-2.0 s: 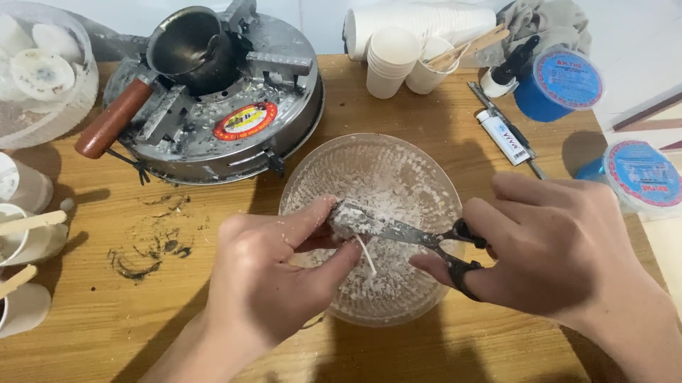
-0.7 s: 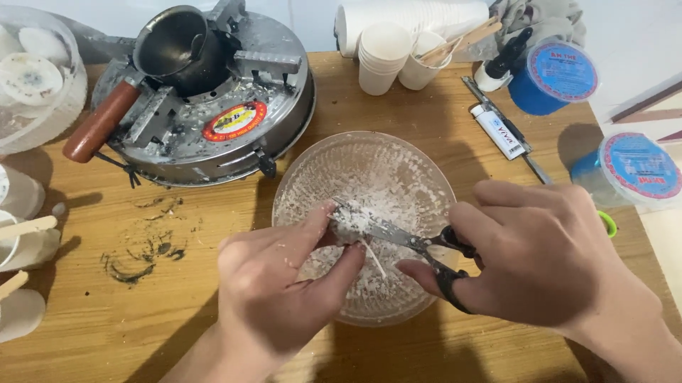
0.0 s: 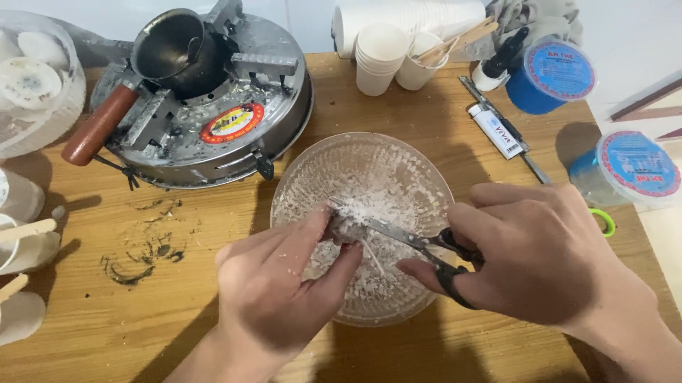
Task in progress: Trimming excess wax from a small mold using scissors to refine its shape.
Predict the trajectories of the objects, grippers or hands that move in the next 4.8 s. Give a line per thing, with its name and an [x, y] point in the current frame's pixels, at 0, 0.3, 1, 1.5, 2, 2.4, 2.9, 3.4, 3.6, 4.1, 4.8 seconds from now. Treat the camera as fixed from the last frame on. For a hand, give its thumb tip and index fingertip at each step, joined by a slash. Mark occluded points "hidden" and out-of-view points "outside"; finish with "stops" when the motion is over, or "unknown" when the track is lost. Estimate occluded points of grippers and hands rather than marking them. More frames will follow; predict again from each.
black-handled scissors: [418, 242] [439, 227] [457, 211] [476, 211] [484, 195] [480, 205] [453, 191] [437, 221] [430, 227] [428, 227] [424, 228]
small grey-white molded wax candle with wick: [346, 226] [351, 213] [384, 225] [363, 203] [358, 195] [368, 210] [361, 215] [362, 221] [366, 227] [358, 226] [364, 225]
left hand: [354, 237]/[326, 206] [348, 234]/[335, 192] [398, 238]/[366, 241] [363, 206]/[334, 232] [327, 209]/[320, 223] [373, 239]/[375, 194] [367, 242]/[371, 202] [371, 245]/[371, 203] [375, 252]/[376, 202] [375, 240]/[363, 232] [376, 248]/[352, 244]
right hand: [403, 263]/[489, 249] [428, 246]/[513, 237] [533, 185]/[547, 222] [567, 192]/[573, 226] [553, 213]/[599, 197] [467, 255]/[534, 215] [444, 226]/[487, 184] [417, 231]/[483, 195] [412, 234]/[489, 209] [418, 228]/[495, 220] [401, 242]/[484, 218]

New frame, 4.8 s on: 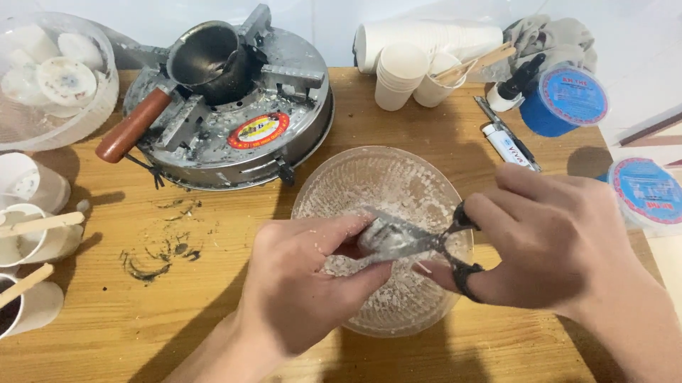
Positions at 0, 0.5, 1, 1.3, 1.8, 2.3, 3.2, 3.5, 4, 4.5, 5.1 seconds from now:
small grey-white molded wax candle with wick: [378, 236] [368, 233] [369, 233] [369, 230] [371, 230] [371, 229] [359, 220] [364, 219] [364, 221] [373, 227] [367, 217]
left hand: [389, 259]/[366, 254] [380, 251]/[363, 252] [383, 249]/[363, 255] [383, 249]/[373, 228] [385, 248]/[367, 224] [383, 246]/[356, 210] [368, 224]/[345, 203] [378, 230]/[353, 205] [372, 228]/[349, 204] [378, 235]/[357, 209] [376, 232]/[359, 204]
right hand: [412, 255]/[495, 235] [421, 245]/[512, 244] [417, 250]/[508, 247] [421, 240]/[513, 236] [419, 248]/[512, 248] [416, 255]/[502, 244] [417, 253]/[500, 248] [412, 262]/[501, 245] [411, 258]/[505, 258] [408, 277]/[488, 248] [427, 244]/[506, 251]

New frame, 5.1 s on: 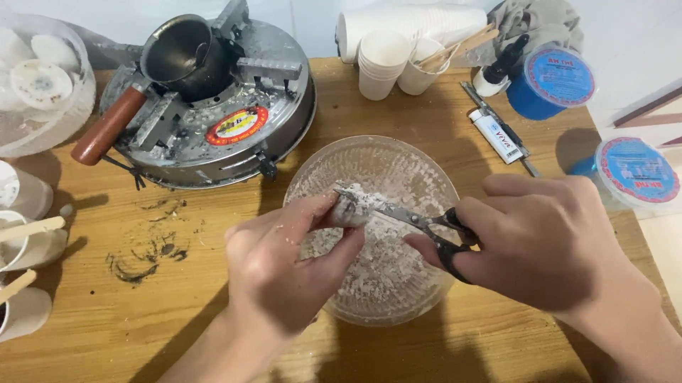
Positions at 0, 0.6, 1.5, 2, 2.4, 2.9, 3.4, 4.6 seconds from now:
black-handled scissors: [418, 220] [457, 181] [483, 212] [517, 157] [454, 161] [467, 183] [500, 175] [408, 230]
small grey-white molded wax candle with wick: [350, 209] [361, 207] [396, 212] [409, 215] [399, 188] [387, 216] [360, 196] [343, 198]
left hand: [361, 223]/[340, 196] [385, 237]/[362, 218] [407, 233]/[351, 252] [402, 230]/[404, 189] [395, 233]/[390, 170] [400, 248]/[386, 189] [380, 229]/[356, 169] [311, 160]/[368, 221]
right hand: [414, 234]/[493, 237] [504, 184]/[552, 208] [617, 176]/[608, 242] [462, 226]/[536, 219] [401, 222]/[438, 202] [402, 232]/[427, 227] [434, 212]/[465, 220] [380, 250]/[445, 228]

